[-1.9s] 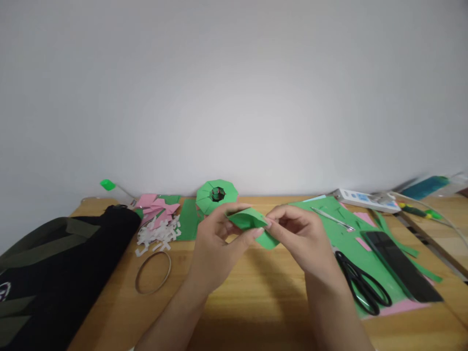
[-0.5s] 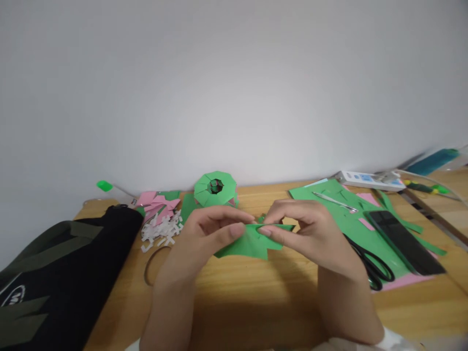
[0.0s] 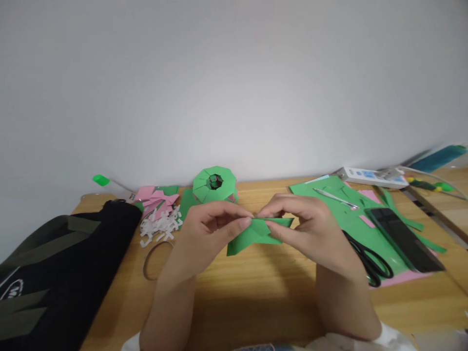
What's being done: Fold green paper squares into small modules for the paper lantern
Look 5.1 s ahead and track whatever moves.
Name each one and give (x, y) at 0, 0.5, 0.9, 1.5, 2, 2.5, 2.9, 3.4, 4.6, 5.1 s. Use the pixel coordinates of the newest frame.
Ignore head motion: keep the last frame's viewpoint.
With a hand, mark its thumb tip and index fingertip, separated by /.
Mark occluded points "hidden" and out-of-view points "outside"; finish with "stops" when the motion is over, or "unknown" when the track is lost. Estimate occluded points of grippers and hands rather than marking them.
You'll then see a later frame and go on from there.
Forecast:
folded green paper module: (257, 232) (258, 228) (262, 241) (258, 238) (259, 235) (259, 232) (260, 232) (260, 226) (263, 226) (262, 220)
left hand: (252, 220)/(253, 219) (242, 218)/(255, 221) (257, 244)/(255, 250) (253, 222)/(259, 219) (252, 218)/(260, 220) (255, 220)/(261, 226) (256, 222)/(261, 224) (253, 213)/(255, 218) (252, 210)/(255, 215) (249, 208)/(253, 216)
right hand: (262, 221)/(257, 223) (267, 211)/(269, 215) (264, 222)/(264, 224) (265, 219)/(257, 223) (264, 219)/(260, 218) (264, 218)/(260, 219) (264, 218)/(262, 219) (266, 212)/(266, 213) (268, 210)/(271, 219) (268, 208)/(268, 216)

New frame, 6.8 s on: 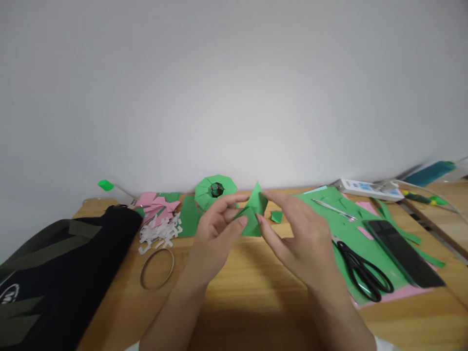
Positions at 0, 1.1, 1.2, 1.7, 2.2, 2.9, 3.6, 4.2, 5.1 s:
folded green paper module: (253, 211) (251, 209) (254, 213) (256, 219) (258, 221) (256, 220) (258, 221) (258, 225) (251, 211)
left hand: (250, 215)/(250, 200) (246, 212)/(252, 197) (247, 215)/(256, 198) (248, 221)/(260, 213) (249, 221)/(262, 219) (246, 219)/(258, 213) (249, 222)/(263, 217) (248, 224)/(264, 221) (236, 210)/(244, 206)
right hand: (263, 216)/(263, 196) (264, 212)/(261, 198) (263, 212)/(262, 198) (265, 220)/(263, 198) (266, 222)/(260, 198) (275, 216)/(267, 196) (269, 219)/(260, 199) (268, 225)/(258, 202) (274, 216)/(269, 215)

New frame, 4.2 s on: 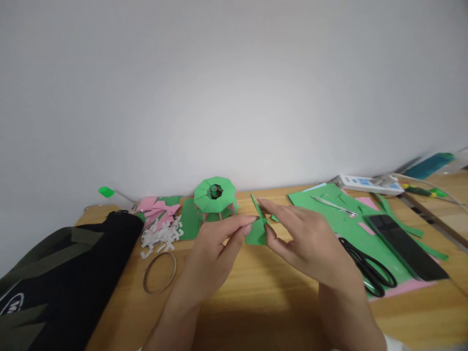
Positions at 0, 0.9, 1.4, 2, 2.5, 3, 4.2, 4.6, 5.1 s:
folded green paper module: (257, 225) (250, 211) (255, 214) (258, 219) (254, 216) (257, 222) (255, 231) (256, 216) (256, 216)
left hand: (248, 225)/(263, 222) (235, 211)/(243, 208) (239, 213)/(245, 207) (244, 216)/(249, 214) (252, 226)/(249, 200) (255, 231)/(257, 206) (250, 218)/(241, 197) (247, 214)/(247, 219) (243, 223)/(237, 188)
right hand: (268, 225)/(257, 202) (273, 216)/(268, 215) (267, 226)/(265, 194) (262, 235)/(263, 216) (259, 216)/(271, 230) (263, 216)/(261, 218) (260, 230)/(268, 244) (263, 216)/(261, 218) (266, 215)/(258, 210)

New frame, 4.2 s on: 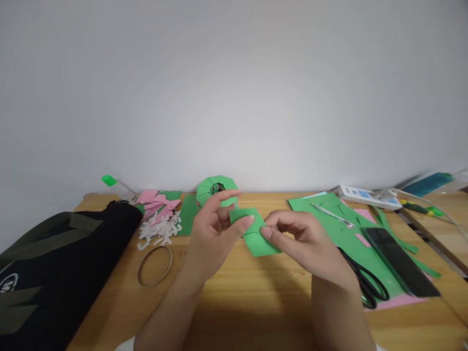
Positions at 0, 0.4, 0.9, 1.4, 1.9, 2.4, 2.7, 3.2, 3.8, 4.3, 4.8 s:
folded green paper module: (254, 231) (257, 217) (258, 217) (242, 258) (245, 273) stops
thin roll of white tape: (155, 265) (155, 265) (155, 265) (149, 272) outside outside outside outside outside (266, 348) (237, 317)
black-handled scissors: (359, 275) (359, 275) (359, 275) (359, 275) (359, 275) (359, 275) (359, 275) (359, 275) (359, 275) (359, 275) (351, 266)
left hand: (253, 217)/(245, 196) (249, 213)/(249, 218) (245, 221)/(241, 187) (177, 267)/(168, 277) (214, 349)/outside outside/(258, 304) outside/(265, 317) outside/(263, 312) (260, 337)/(267, 316) (264, 327)/(258, 304) (237, 307)/(227, 271)
right hand: (261, 229)/(267, 244) (265, 216)/(263, 218) (268, 216)/(261, 210) (250, 254)/(247, 255) (237, 305)/(227, 272) (271, 335)/(273, 300) (283, 336)/(279, 337) (271, 329)/(264, 328) (265, 310)/(260, 307) (260, 304)/(255, 302) (357, 278)/(358, 272)

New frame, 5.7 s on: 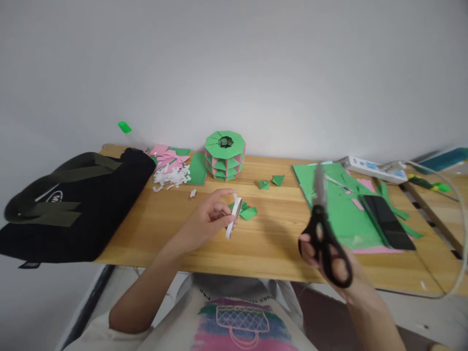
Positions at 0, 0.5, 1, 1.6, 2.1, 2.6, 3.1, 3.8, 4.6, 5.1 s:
thin roll of white tape: (233, 216) (239, 209) (241, 208) (240, 211) (194, 204) (160, 200) (155, 203) stops
black-handled scissors: (320, 226) (290, 244) (295, 239) (290, 236) (340, 210) (334, 217) stops
short strip of white tape: hidden hidden hidden (247, 203) (184, 195) (218, 205) (257, 216) (270, 199) (254, 196) (256, 195)
left hand: (236, 217)/(235, 196) (238, 213)/(249, 190) (240, 213)/(252, 193) (242, 210)/(256, 199) (181, 200)/(189, 184) (175, 203)/(176, 191) (243, 228)/(255, 213) (239, 221)/(242, 208) (237, 237)/(241, 215) (239, 241)/(241, 218)
right hand: (337, 255)/(304, 242) (295, 266)/(297, 264) (302, 258)/(304, 258) (302, 254)/(311, 263) (341, 222)/(345, 231) (340, 225)/(344, 232) (265, 223)/(257, 224) (266, 212)/(268, 203) (252, 215)/(252, 194) (254, 213)/(253, 195)

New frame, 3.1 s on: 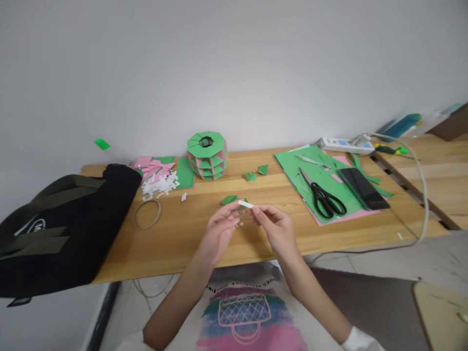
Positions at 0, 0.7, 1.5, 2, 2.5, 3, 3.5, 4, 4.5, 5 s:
short strip of white tape: (246, 204) (258, 187) (243, 188) (245, 187) (240, 188) (241, 192) (238, 191) (236, 193) (240, 203) (238, 206)
left hand: (235, 217)/(244, 202) (232, 214)/(233, 201) (233, 229)/(233, 209) (235, 233)/(234, 211) (234, 229)/(235, 209) (234, 237)/(237, 218) (237, 231)/(235, 210) (237, 225)/(236, 209) stops
right hand: (253, 208)/(247, 212) (256, 200)/(256, 192) (244, 206)/(241, 187) (246, 204)/(242, 187) (247, 204)/(240, 189) (246, 208)/(244, 196) (244, 205)/(241, 194) (244, 209)/(236, 195) (246, 204)/(243, 206) (246, 204)/(243, 209)

